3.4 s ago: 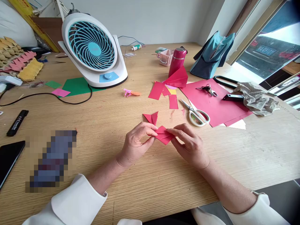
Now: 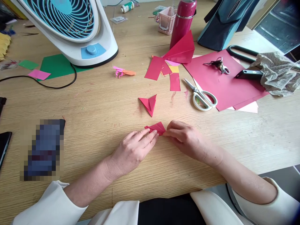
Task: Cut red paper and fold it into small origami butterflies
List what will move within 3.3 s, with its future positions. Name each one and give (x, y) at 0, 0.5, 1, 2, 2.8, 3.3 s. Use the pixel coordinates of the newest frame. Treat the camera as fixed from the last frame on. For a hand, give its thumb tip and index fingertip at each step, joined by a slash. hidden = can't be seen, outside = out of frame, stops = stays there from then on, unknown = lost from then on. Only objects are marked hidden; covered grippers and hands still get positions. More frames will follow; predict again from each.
red origami paper: (157, 129) (158, 129) (158, 128) (159, 129) (162, 131) (152, 123)
left hand: (147, 144)/(159, 137) (147, 144)/(160, 136) (148, 144)/(161, 136) (150, 140)/(156, 136) (163, 135)/(162, 128) (155, 125)/(153, 114)
right hand: (171, 135)/(166, 140) (175, 140)/(168, 139) (175, 140)/(168, 139) (175, 140)/(168, 138) (166, 138)/(170, 140) (150, 133)/(156, 135)

